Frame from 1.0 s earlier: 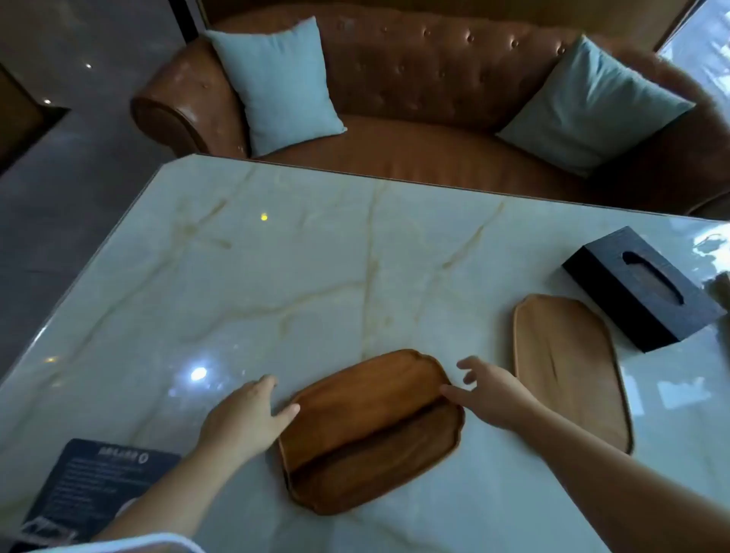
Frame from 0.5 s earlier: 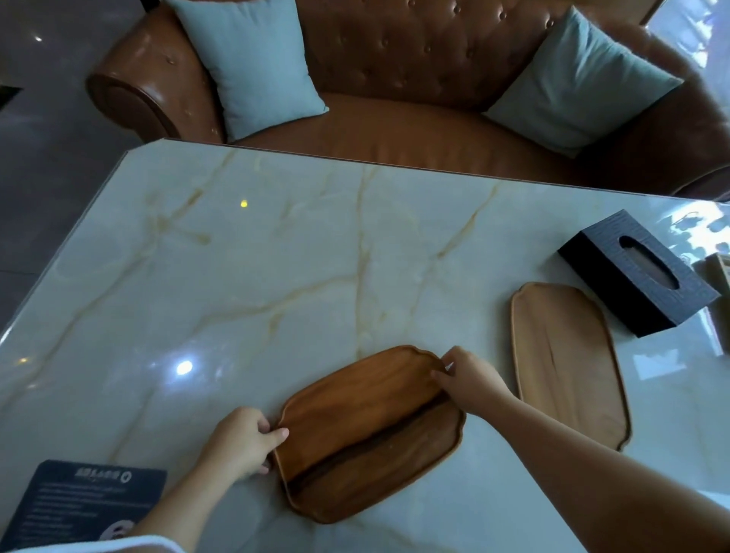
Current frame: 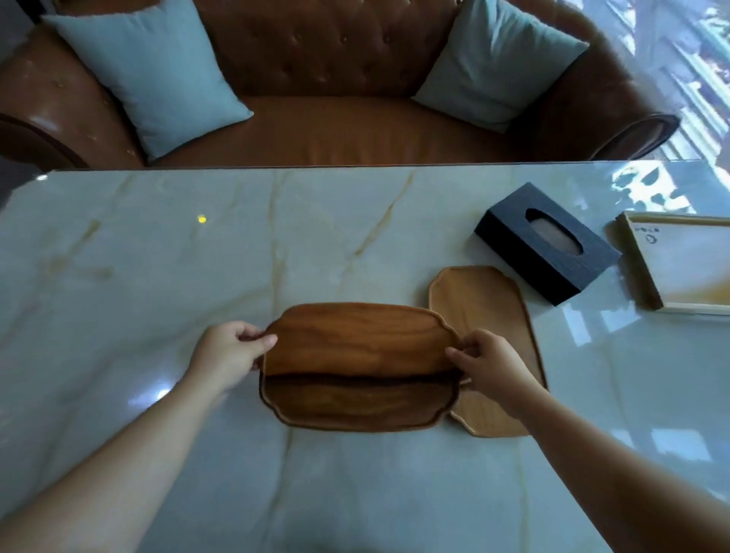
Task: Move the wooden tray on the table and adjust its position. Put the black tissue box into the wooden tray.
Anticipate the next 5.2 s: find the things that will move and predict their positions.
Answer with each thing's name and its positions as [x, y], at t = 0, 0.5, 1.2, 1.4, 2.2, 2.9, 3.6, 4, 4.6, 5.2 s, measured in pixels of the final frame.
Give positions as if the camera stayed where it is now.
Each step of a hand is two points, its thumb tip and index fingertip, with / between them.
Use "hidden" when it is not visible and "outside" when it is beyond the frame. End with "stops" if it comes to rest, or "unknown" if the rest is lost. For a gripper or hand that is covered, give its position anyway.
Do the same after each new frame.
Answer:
dark-striped wooden tray: [359, 367] [452, 333] [478, 351] [476, 351] [460, 364] [586, 396] [723, 400] outside outside outside
left hand: [273, 343]/[268, 342] [430, 242]/[420, 240] [494, 261]/[481, 259] [493, 262]/[481, 260] [429, 290]/[416, 289] [530, 351]/[510, 371] [679, 386]/[671, 398] [692, 375]/[688, 386] [706, 346]/[682, 359] [509, 194]/[487, 194]
right hand: [447, 351]/[454, 352] [520, 392]/[520, 411] [520, 424]/[516, 447] [520, 423]/[515, 447] [543, 428]/[537, 437] [718, 416]/[702, 417] outside outside outside [637, 254]/[629, 250]

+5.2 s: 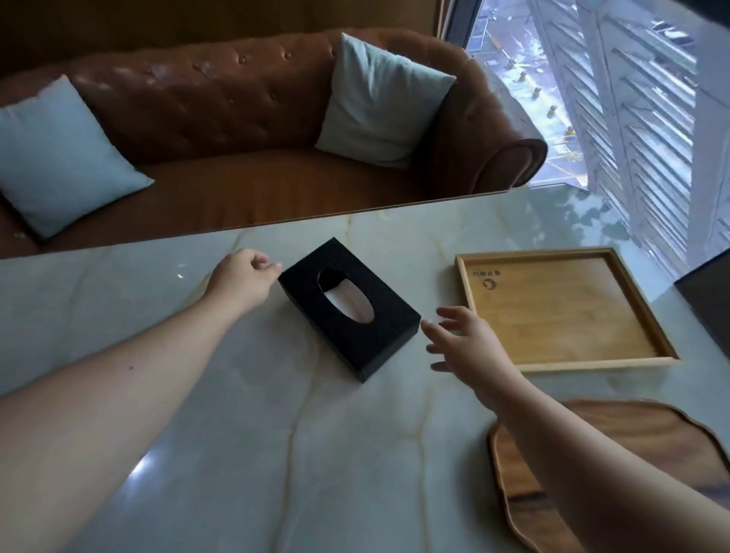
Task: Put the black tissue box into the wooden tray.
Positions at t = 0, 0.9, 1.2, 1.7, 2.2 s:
black tissue box: [348, 307] [363, 327] [358, 327] [375, 344] [489, 315]
left hand: [280, 261]/[269, 261] [312, 343]/[288, 346] [329, 352]/[302, 272] [345, 391]/[333, 295] [469, 361]/[445, 260]
right hand: [420, 320]/[434, 310] [416, 284]/[411, 274] [396, 361]/[401, 281] [428, 382]/[406, 296] [555, 356]/[517, 256]

